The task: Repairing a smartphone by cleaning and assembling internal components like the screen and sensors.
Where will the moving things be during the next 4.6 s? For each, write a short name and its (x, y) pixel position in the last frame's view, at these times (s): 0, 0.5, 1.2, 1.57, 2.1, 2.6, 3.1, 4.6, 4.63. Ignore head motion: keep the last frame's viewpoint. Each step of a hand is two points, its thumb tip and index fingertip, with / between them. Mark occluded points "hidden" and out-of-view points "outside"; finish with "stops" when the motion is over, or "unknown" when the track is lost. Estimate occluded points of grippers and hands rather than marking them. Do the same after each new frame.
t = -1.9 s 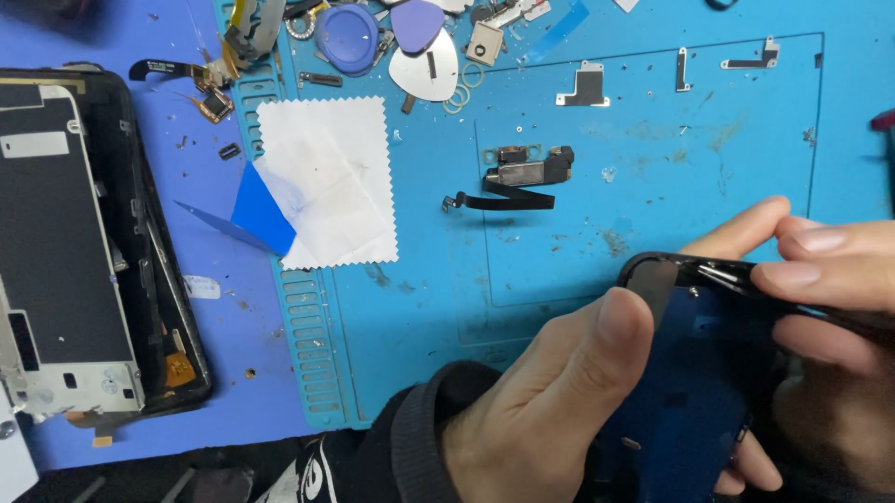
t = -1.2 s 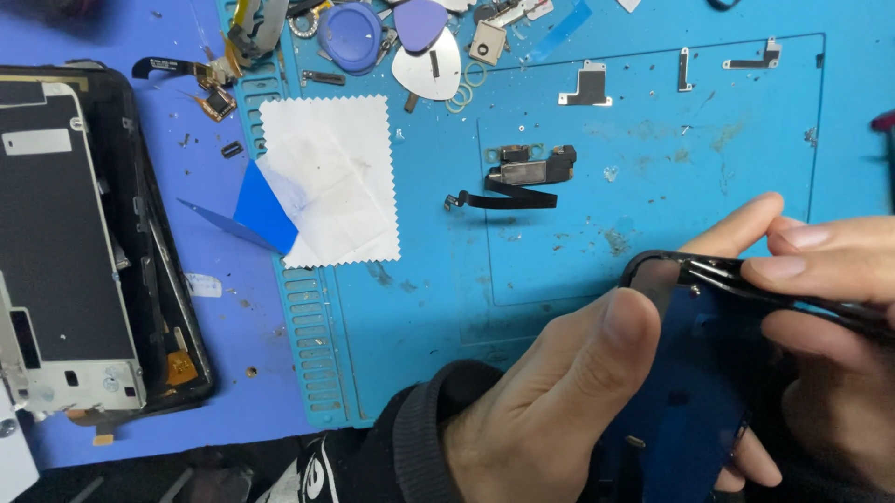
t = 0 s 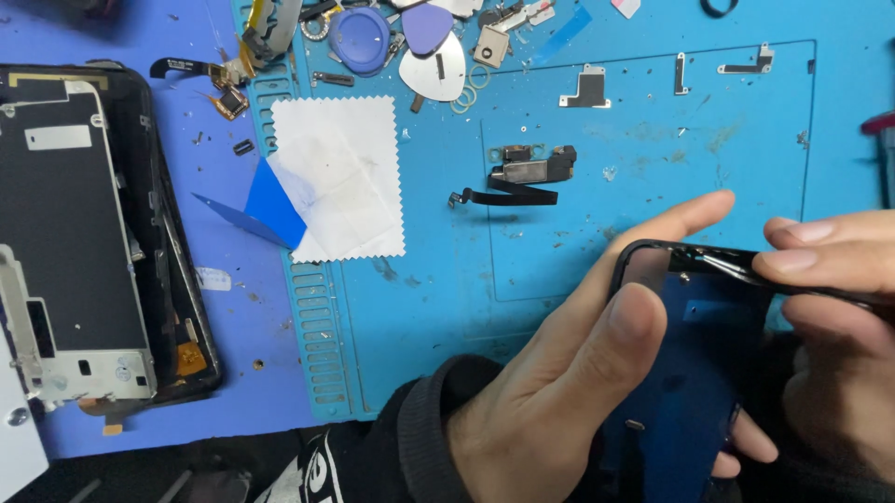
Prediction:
blue-backed phone screen: (678, 377) (674, 375) (677, 374) (619, 339) (616, 352) (619, 341) stops
black curved tweezers: (808, 288) (790, 274) (820, 278) (841, 275) (848, 286) (831, 313) (785, 376) hidden hidden
tiny earpiece mesh strip: hidden hidden hidden (727, 242) (726, 252) (690, 269) (680, 268) (764, 316) (764, 317)
left hand: (617, 285)/(699, 227) (620, 284)/(695, 226) (636, 256)/(705, 213) (682, 332)/(595, 201) (599, 451)/(508, 277) (633, 412)/(626, 314) (660, 265)/(657, 247) (725, 345)/(730, 306) (726, 346)/(731, 307)
right hand: (785, 303)/(794, 297) (780, 274)/(790, 275) (829, 286)/(791, 283) (862, 284)/(814, 285) (837, 287)/(866, 279) (794, 301)/(873, 301) (746, 389)/(844, 391) (744, 333)/(847, 277) (738, 333)/(833, 276)

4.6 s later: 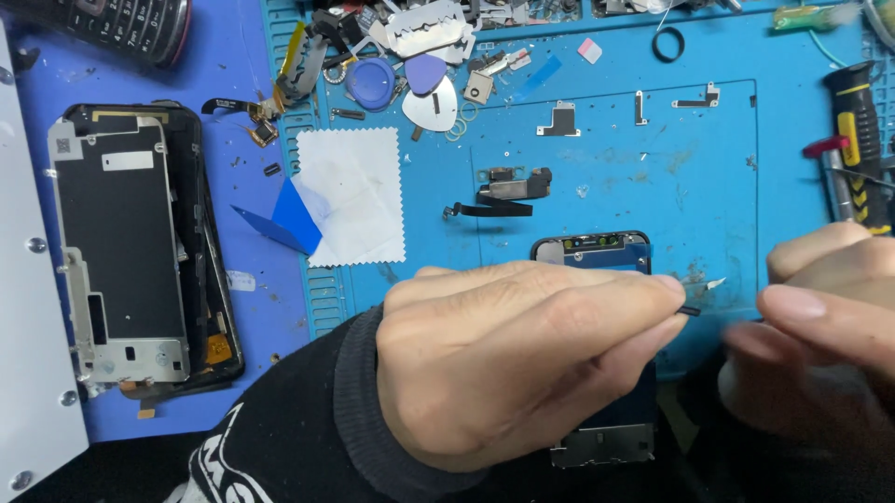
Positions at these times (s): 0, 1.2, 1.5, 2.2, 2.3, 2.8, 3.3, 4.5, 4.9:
tiny earpiece mesh strip: (688, 310) (716, 318) (712, 317) (727, 311) (724, 312) (725, 314) (727, 323) (705, 316) (702, 317)
left hand: (665, 337)/(655, 301) (656, 343)/(670, 322) (653, 340)/(666, 324) (650, 317)/(667, 286) (655, 335)/(671, 293) (654, 342)/(675, 303) (660, 345)/(667, 319) (639, 348)/(656, 330) (634, 352)/(656, 329)
right hand: (722, 343)/(795, 285) (711, 365)/(742, 279) (707, 352)/(741, 281) (692, 327)/(739, 284) (703, 317)/(751, 283) (738, 366)/(754, 290) (728, 363)/(756, 290) unknown

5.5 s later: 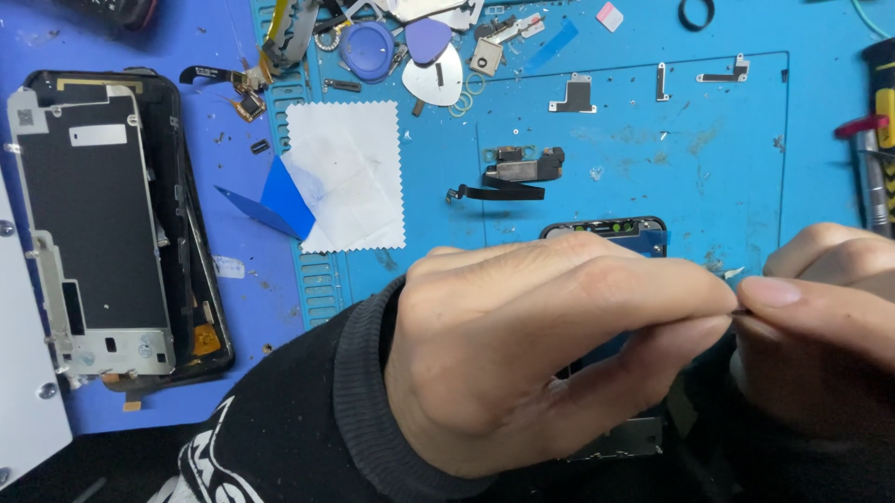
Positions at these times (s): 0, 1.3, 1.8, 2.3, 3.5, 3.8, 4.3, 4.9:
black curved tweezers: hidden (867, 446) (856, 437) (874, 383) (873, 392) (876, 401) (880, 417) (887, 414)
tiny earpiece mesh strip: (737, 312) hidden hidden (712, 328) hidden hidden hidden hidden
left hand: (671, 341)/(689, 326) (657, 385)/(652, 353) (641, 372)/(643, 341) (646, 357)/(660, 335) (652, 347)/(633, 332) (613, 424)/(661, 363) (580, 409)/(649, 363) (576, 411)/(656, 365)

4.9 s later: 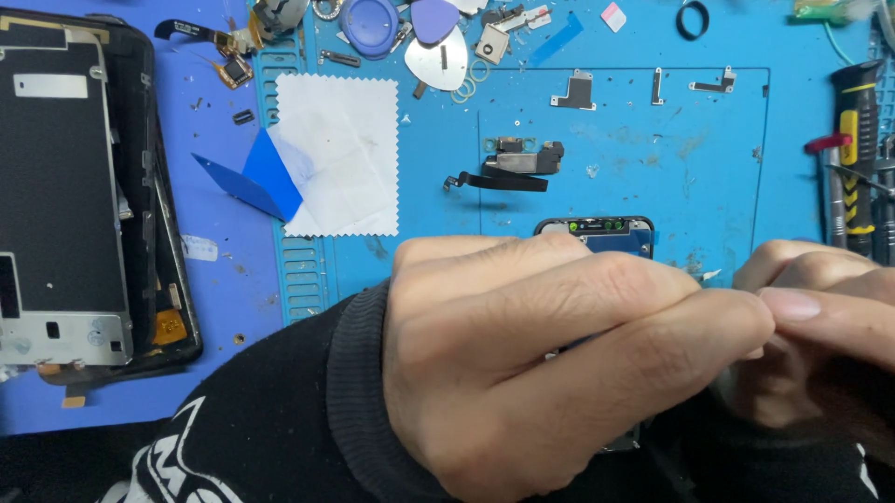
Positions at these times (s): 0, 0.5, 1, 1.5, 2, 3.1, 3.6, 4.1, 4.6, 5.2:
black curved tweezers: (864, 383) (868, 392) (871, 382) (861, 391) (851, 401) (800, 353) (692, 307) (705, 324) (696, 324) (695, 318)
tiny earpiece mesh strip: hidden hidden (765, 324) hidden hidden (658, 266) (569, 236) (582, 233) (583, 229) (595, 230)
left hand: (631, 371)/(723, 318) (645, 377)/(722, 330) (687, 347)/(711, 327) (711, 334)/(721, 315) (689, 327)/(704, 302) (587, 381)/(608, 295) (612, 394)/(548, 263) (619, 388)/(548, 248) (619, 375)/(557, 249) (624, 382)/(561, 253)
right hand: (749, 393)/(776, 299) (765, 397)/(782, 312) (750, 344)/(798, 304) (742, 310)/(777, 296) (697, 296)/(746, 286) (693, 281)/(697, 248) (616, 253)/(613, 223) (647, 267)/(639, 229) (647, 272)/(644, 231) (650, 272)/(653, 230)

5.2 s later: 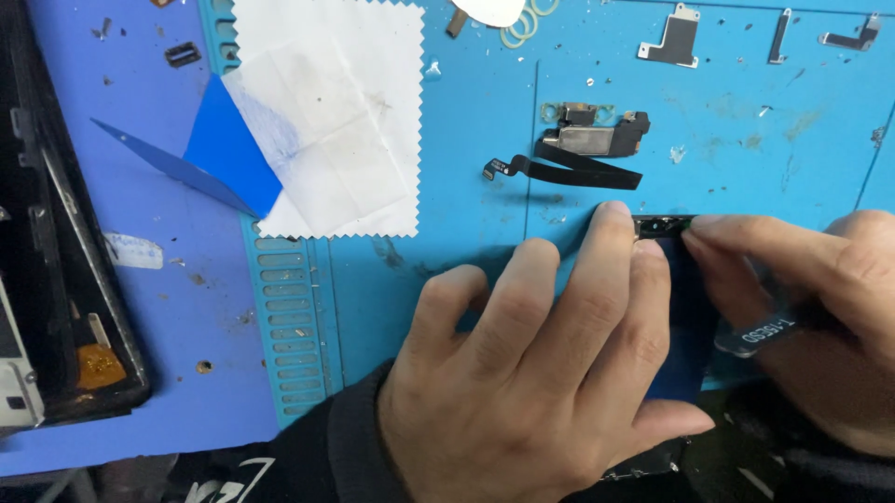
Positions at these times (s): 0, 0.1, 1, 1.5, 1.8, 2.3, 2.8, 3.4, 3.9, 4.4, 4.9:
black curved tweezers: (769, 328) (770, 329) (885, 311) (822, 239) (808, 240) (789, 243) (794, 244) (789, 243) (793, 244) (801, 246) (794, 259)
left hand: (708, 419)/(641, 257) (708, 421)/(642, 258) (719, 431)/(640, 255) (722, 431)/(639, 254) (730, 428)/(645, 254) (729, 424)/(641, 254) (727, 424)/(642, 255) (732, 424)/(645, 253) stops
right hand: (710, 268)/(727, 221) (720, 273)/(735, 222) (800, 255)/(789, 225) (834, 238)/(808, 225) (813, 246)/(833, 233) (781, 248)/(823, 242) (780, 245)/(825, 246) (777, 248)/(824, 241) (778, 250)/(827, 246) (784, 249)/(838, 242) (763, 264)/(821, 264)

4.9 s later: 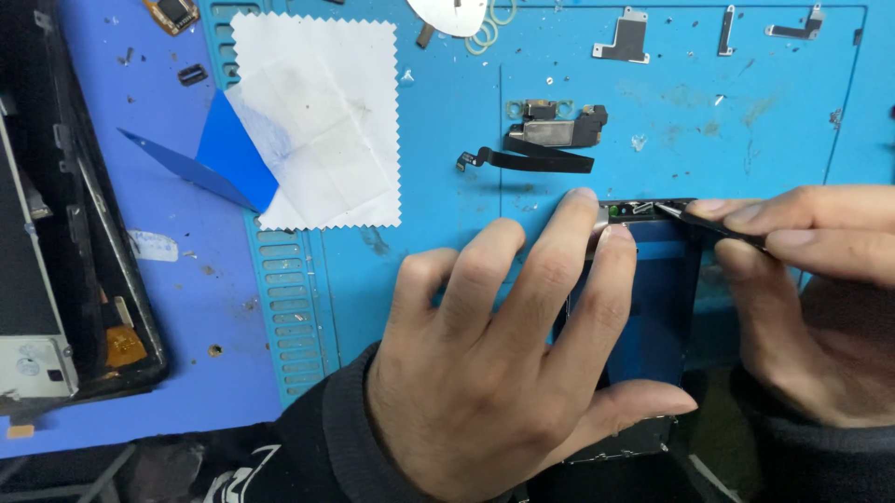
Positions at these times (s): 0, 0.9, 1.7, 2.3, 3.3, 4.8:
black curved tweezers: (765, 245) (762, 239) (751, 243) (752, 243) (746, 246) (753, 242)
right hand: (737, 250)/(789, 249) (739, 249)/(789, 248) (720, 247)/(772, 238) (721, 245)/(772, 238) (724, 242)/(767, 244) (734, 234)/(771, 250)

